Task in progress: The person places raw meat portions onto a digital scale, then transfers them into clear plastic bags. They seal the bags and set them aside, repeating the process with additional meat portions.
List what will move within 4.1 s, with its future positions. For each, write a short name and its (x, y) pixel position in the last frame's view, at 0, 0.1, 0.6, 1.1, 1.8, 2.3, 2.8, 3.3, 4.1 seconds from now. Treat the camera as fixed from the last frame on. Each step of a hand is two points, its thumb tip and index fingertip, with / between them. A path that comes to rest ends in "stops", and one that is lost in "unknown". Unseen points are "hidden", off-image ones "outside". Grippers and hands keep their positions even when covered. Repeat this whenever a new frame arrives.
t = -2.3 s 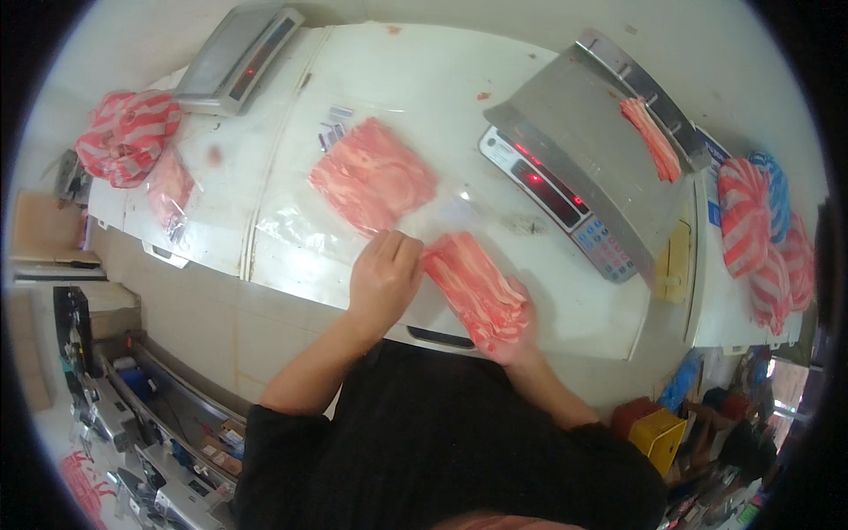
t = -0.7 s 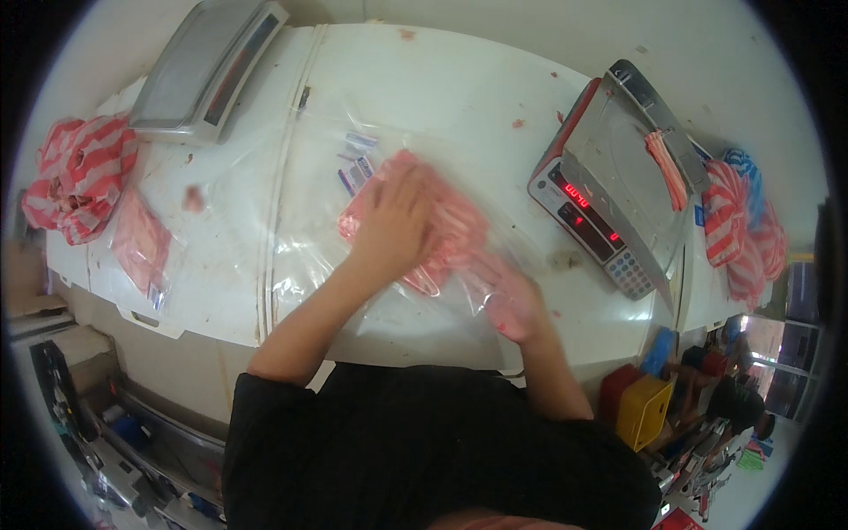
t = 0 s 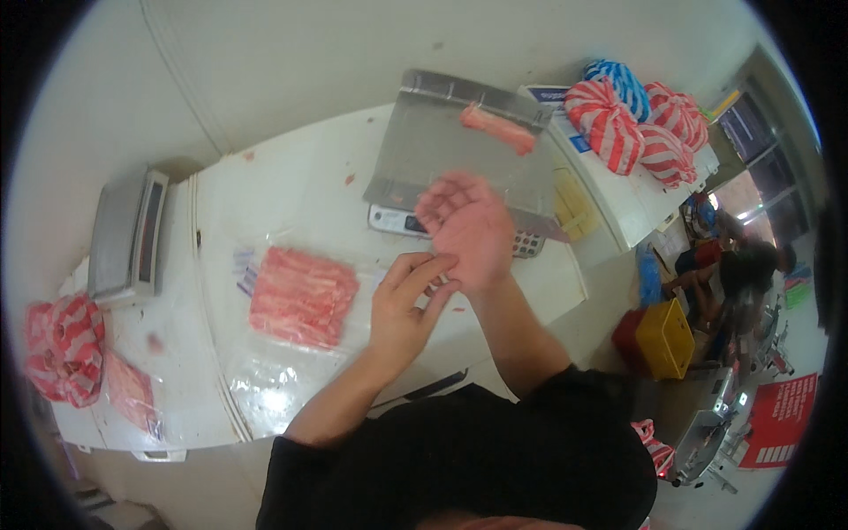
thin stack of streaky meat slices: (498, 129) (498, 129) (486, 132) (487, 133) (483, 126) (447, 174) (408, 223) (388, 246) (432, 302)
left hand: (456, 288)/(453, 263) (459, 266)/(460, 249) (420, 163)/(420, 159) (436, 154)/(431, 147) (431, 115)/(449, 131) (403, 146)/(408, 144) (361, 189)/(366, 169) (351, 214)/(356, 193) (376, 279)/(372, 253)
right hand: (489, 186)/(449, 179) (481, 175)/(444, 173) (491, 146)/(499, 125) (488, 146)/(494, 126) (478, 124)/(465, 119) (443, 171)/(437, 161) (395, 202)/(402, 186) (400, 251)/(386, 231) (494, 280)/(413, 281)

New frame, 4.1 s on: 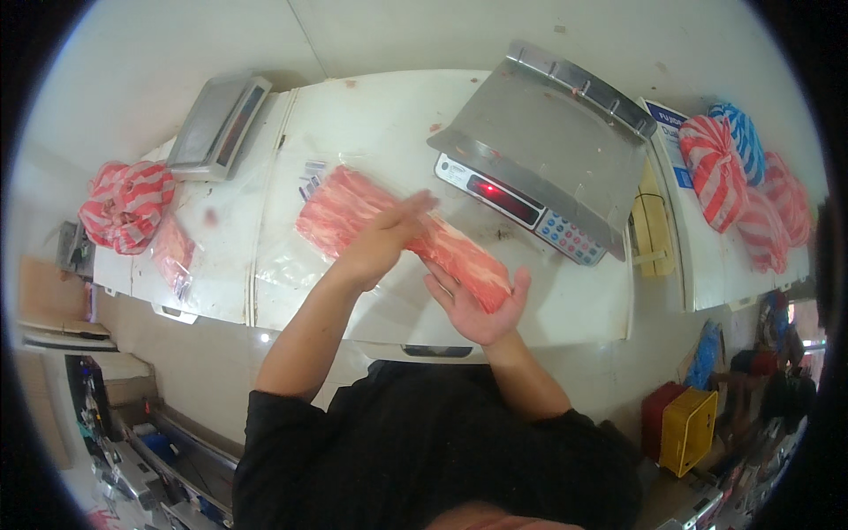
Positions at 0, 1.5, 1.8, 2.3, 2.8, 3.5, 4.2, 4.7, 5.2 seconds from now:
clear plastic bag of sliced meat: (343, 216) (329, 204) (320, 195) (349, 210) (348, 214) (348, 216) (226, 238) (152, 249) (167, 251)
thin stack of streaky meat slices: (458, 261) (333, 184) hidden hidden hidden hidden hidden hidden hidden
left hand: (417, 220)/(425, 197) (413, 275)/(410, 260) (340, 202)/(341, 185) (350, 211)/(348, 180) (411, 278)/(417, 239) (353, 271)/(374, 278) (163, 275)/(169, 284) (140, 286)/(146, 285) (183, 306)/(185, 306)
right hand: (531, 267)/(454, 237) (347, 176)/(323, 171) (326, 196)/(328, 167) (380, 194)/(370, 188) (473, 249)/(474, 233) (414, 196)/(422, 206) (181, 161)/(194, 175) (157, 219)/(163, 226) (243, 252)/(250, 253)

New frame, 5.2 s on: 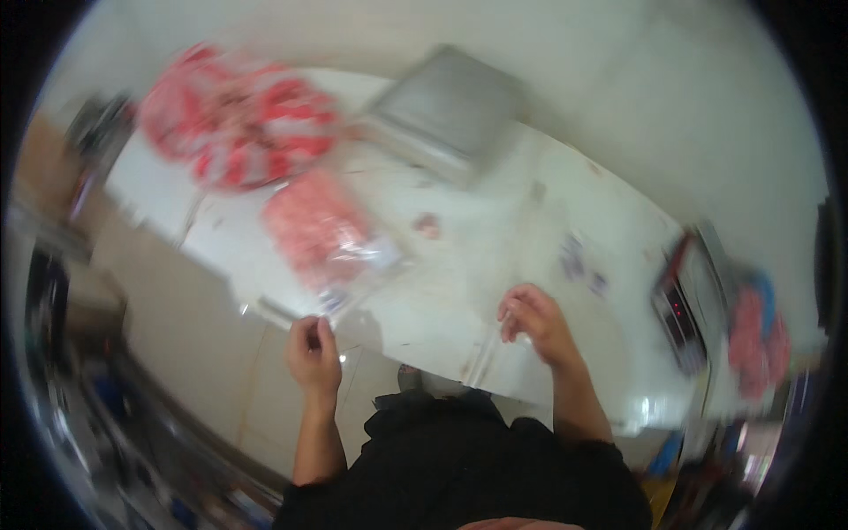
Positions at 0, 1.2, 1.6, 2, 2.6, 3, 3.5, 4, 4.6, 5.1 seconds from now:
left hand: (326, 319)/(324, 319) (599, 499)/(606, 495) (643, 484)/(648, 481) (649, 461)/(647, 457) (662, 449)/(659, 450) (686, 462)/(684, 461) (658, 482)/(655, 480) (663, 494)/(661, 492) outside outside
right hand: (507, 300)/(503, 301) outside (621, 522)/(620, 522) (637, 514)/(633, 515) outside outside outside outside outside outside

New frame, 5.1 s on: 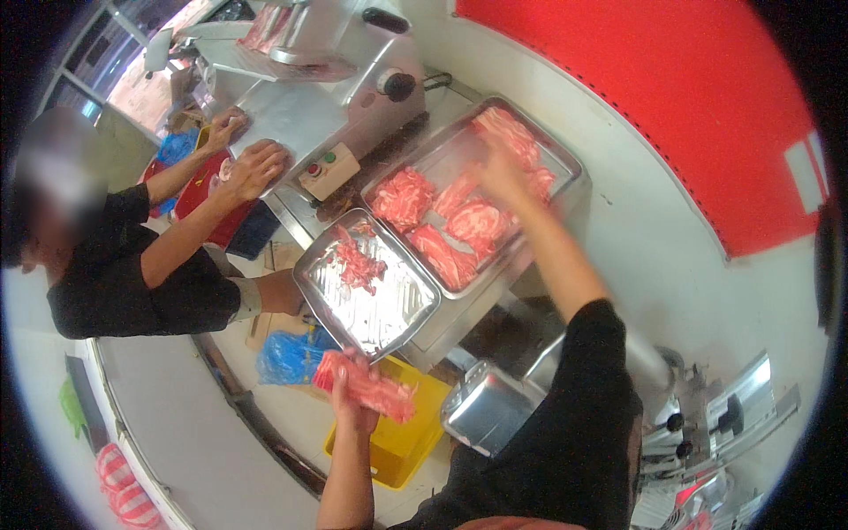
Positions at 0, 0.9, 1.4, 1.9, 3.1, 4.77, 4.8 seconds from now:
narrow bundle of meat slices: (366, 386) (380, 414) (379, 420) (376, 443) outside hidden hidden
thick pile of meat slices: (509, 135) (502, 136) (501, 133) (528, 119) outside hidden hidden
left hand: (342, 369)/(350, 352) (367, 396)/(371, 384) (367, 403)/(370, 393) (360, 427)/(364, 418) outside unknown
right hand: (463, 171)/(477, 138) (508, 154)/(516, 123) (512, 135)/(514, 119) (537, 114)/(529, 108) outside unknown

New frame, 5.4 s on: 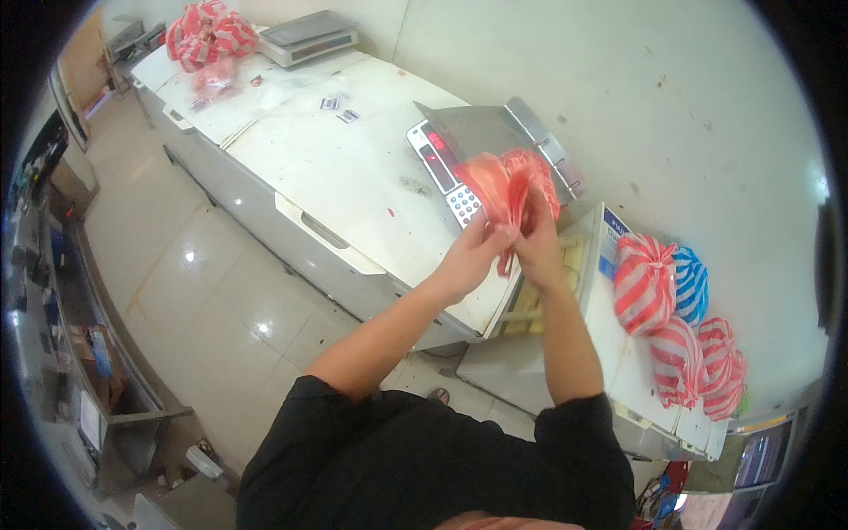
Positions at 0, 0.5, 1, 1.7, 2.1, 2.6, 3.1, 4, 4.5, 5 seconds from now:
narrow bundle of meat slices: (498, 192) (494, 163) (505, 139) (472, 143) (472, 143) hidden hidden hidden hidden hidden
left hand: (510, 226)/(505, 201) (498, 168)/(495, 154) (505, 121)/(499, 118) (465, 274)/(465, 258) (508, 385)/(515, 370) (493, 397)/(487, 390) (575, 454)/(570, 453) (554, 476)/(548, 471) (577, 519)/(575, 515) (565, 512)/(562, 508)
right hand: (497, 225)/(517, 184) (479, 188)/(503, 151) (490, 149)/(504, 128) (584, 300)/(589, 272) (594, 415)/(605, 401) outside outside outside outside outside

